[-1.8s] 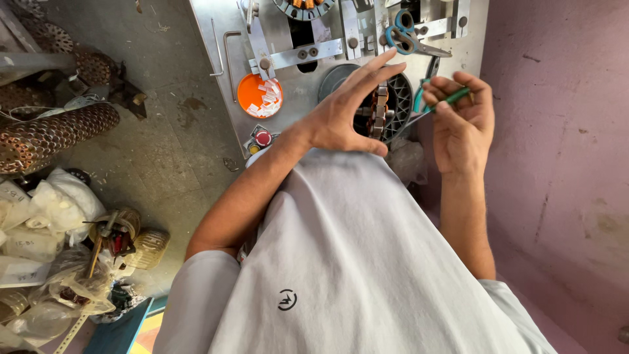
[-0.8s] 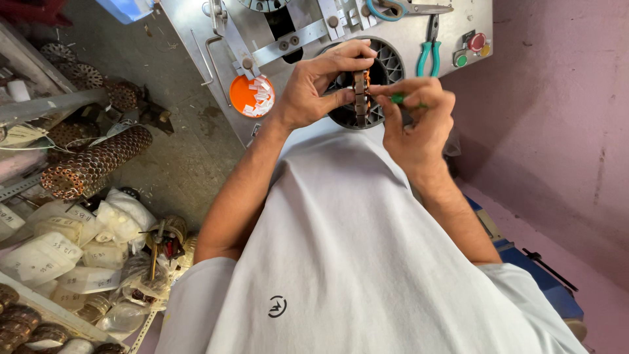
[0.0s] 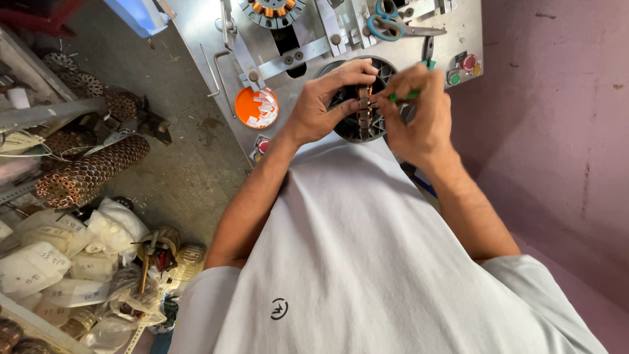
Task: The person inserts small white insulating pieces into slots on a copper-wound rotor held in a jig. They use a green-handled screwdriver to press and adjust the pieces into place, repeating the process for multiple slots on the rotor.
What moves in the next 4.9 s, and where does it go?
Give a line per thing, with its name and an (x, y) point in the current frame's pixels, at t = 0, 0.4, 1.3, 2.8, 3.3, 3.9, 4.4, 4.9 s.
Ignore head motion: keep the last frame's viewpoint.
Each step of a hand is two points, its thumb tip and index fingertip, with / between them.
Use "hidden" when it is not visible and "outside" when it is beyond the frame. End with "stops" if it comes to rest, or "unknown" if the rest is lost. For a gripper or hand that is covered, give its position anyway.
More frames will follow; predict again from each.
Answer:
green-handled screwdriver: (399, 96) (456, 131) (411, 175) (411, 129) (403, 135) (419, 113) (417, 100) (431, 94)
left hand: (363, 104)/(371, 78) (304, 93)/(298, 86) (258, 113)/(251, 109) (357, 109)/(383, 79) (369, 110)/(385, 86) (372, 120)/(386, 92) (364, 117)/(382, 88) (382, 148)/(381, 62)
right hand: (384, 93)/(406, 86) (464, 123)/(476, 117) (457, 192)/(456, 188) (387, 112)/(392, 104) (384, 115)/(388, 111) (390, 118)/(391, 107) (388, 114)/(392, 104) (442, 90)/(457, 76)

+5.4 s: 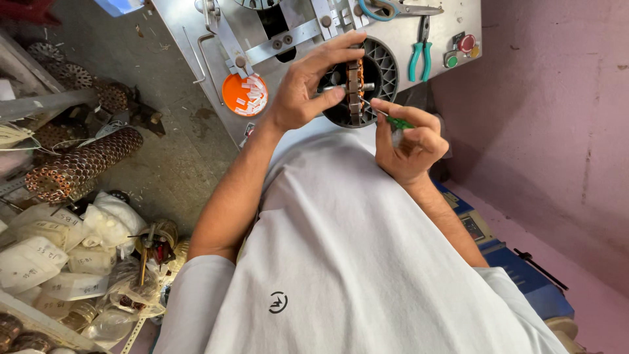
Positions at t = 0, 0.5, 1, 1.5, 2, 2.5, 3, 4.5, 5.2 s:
green-handled screwdriver: (391, 119) (391, 97) (400, 86) (388, 105) (407, 129) (438, 167) (492, 234) (405, 148) (401, 145)
left hand: (345, 98)/(361, 54) (345, 97)/(361, 59) (351, 96)/(362, 65) (352, 95)/(356, 67) (242, 101)/(232, 93) (252, 102)/(242, 99) (246, 102)/(242, 99) (357, 140)/(351, 130) (357, 134)/(356, 131)
right hand: (379, 115)/(411, 132) (379, 95)/(402, 95) (387, 84)/(416, 78) (376, 102)/(395, 108) outside/(573, 339) outside/(591, 338) outside/(625, 297) (370, 131)/(373, 128) (369, 134)/(375, 130)

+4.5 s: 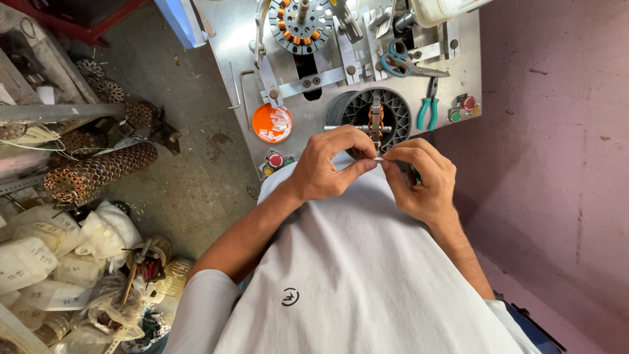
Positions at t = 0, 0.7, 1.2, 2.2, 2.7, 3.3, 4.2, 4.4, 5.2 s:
green-handled screwdriver: (415, 174) (411, 173) (415, 157) (425, 139) (425, 127) (424, 133) (405, 154) (400, 155) (415, 138)
small white insulating piece: (378, 159) (380, 163) (393, 135) (387, 135) hidden hidden hidden hidden hidden
left hand: (375, 164)/(371, 154) (375, 159)/(375, 155) (371, 127)/(375, 107) (376, 134)/(391, 113) (376, 143)/(392, 114) (381, 161)/(382, 82) (366, 135)/(386, 106) (366, 139)/(384, 112) (388, 162)/(395, 99)
right hand: (385, 158)/(389, 155) (384, 161)/(390, 158) (396, 140)/(403, 135) (391, 141)/(392, 130) (391, 139)/(396, 128) (429, 131)/(445, 101) (393, 148)/(423, 156) (390, 149)/(414, 157) (399, 134)/(440, 129)

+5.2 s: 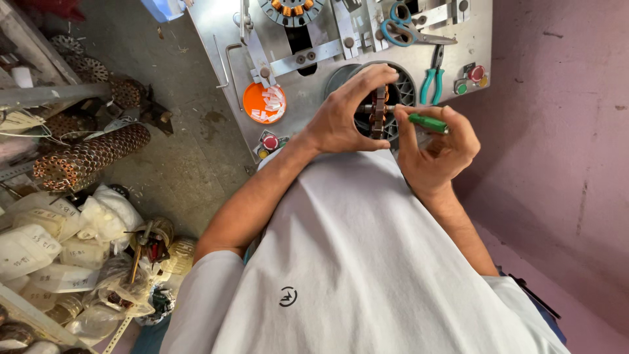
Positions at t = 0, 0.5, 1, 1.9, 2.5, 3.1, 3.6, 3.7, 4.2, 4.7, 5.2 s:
green-handled screwdriver: (417, 119) (407, 137) (387, 130) (400, 136) (388, 139) (435, 99) (413, 132) (412, 133) (431, 109) (392, 112) (388, 116)
left hand: (387, 143)/(395, 73) (373, 115)/(394, 85) (377, 114)/(395, 90) (377, 115)/(396, 89) (377, 115)/(396, 90) (379, 114)/(398, 90) (378, 112)/(397, 86) (376, 113)/(397, 87) (308, 85)/(308, 73) (261, 112)/(251, 104) (263, 103)/(254, 106)
right hand: (399, 114)/(445, 109) (393, 123)/(422, 135) (373, 125)/(379, 135) (387, 131)/(412, 137) (375, 133)/(375, 147) (420, 99)/(450, 88) (410, 122)/(421, 131) (409, 126)/(422, 134) (420, 110)/(416, 95) (359, 134)/(378, 100) (360, 133)/(379, 91)

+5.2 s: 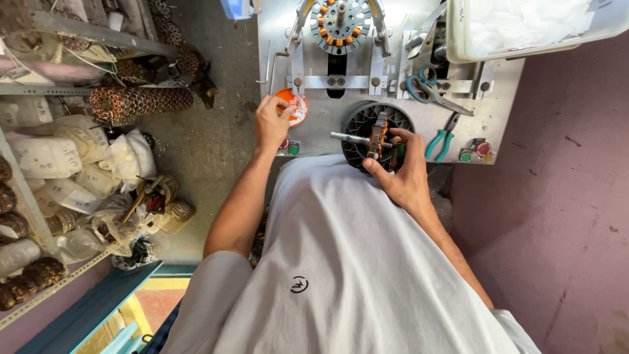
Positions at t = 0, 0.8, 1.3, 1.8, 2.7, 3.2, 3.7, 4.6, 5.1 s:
green-handled screwdriver: (395, 153) (384, 142) (361, 180) (398, 173) (395, 158) (392, 153) (413, 141) (434, 156) (395, 165)
copper-wound rotor with shaft: (377, 141) (367, 115) (367, 115) (367, 115) (359, 126) (359, 127) (350, 122) (364, 125) (384, 123)
small white insulating piece: hidden (351, 129) (339, 155) (377, 151) (378, 135) (375, 141) hidden hidden hidden
left hand: (293, 109)/(284, 108) (345, 128)/(343, 109) (333, 154)/(333, 146) (357, 149)/(360, 139) (366, 139)/(378, 119) (365, 137)/(379, 121) (363, 147)/(377, 123) (373, 177)/(396, 97) (373, 151)/(400, 113)
right hand: (366, 159)/(395, 130) (354, 135)/(361, 129) (343, 161)/(347, 155) (381, 157)/(386, 152) (381, 140)/(384, 137) (379, 144)/(380, 138) (380, 149)/(385, 138) (437, 153)/(464, 153) (391, 162)/(406, 170)

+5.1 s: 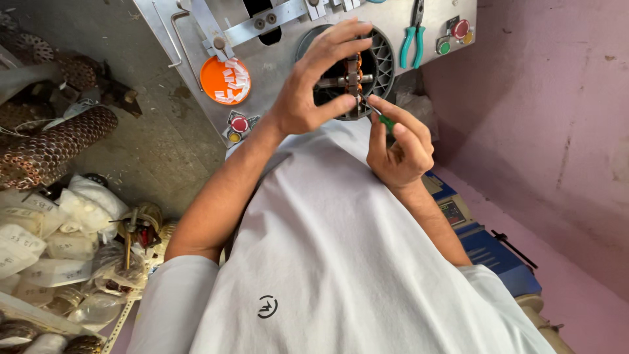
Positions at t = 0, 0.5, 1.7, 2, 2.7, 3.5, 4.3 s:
green-handled screwdriver: (383, 118) (386, 113) (398, 71) (400, 80) (370, 75) (362, 56) (412, 35)
copper-wound rotor with shaft: (354, 81) (369, 83) (360, 92) (362, 82) (318, 83) (292, 91) (280, 90)
left hand: (349, 106)/(364, 45) (352, 95)/(363, 67) (353, 98)/(363, 71) (353, 95)/(363, 71) (349, 90)/(359, 54) (347, 101)/(351, 64) (329, 95)/(331, 64)
right hand: (375, 111)/(400, 124) (373, 104)/(400, 117) (380, 73)/(406, 50) (377, 82)/(408, 60) (361, 74)/(387, 44) (352, 68)/(365, 24) (386, 47)/outside

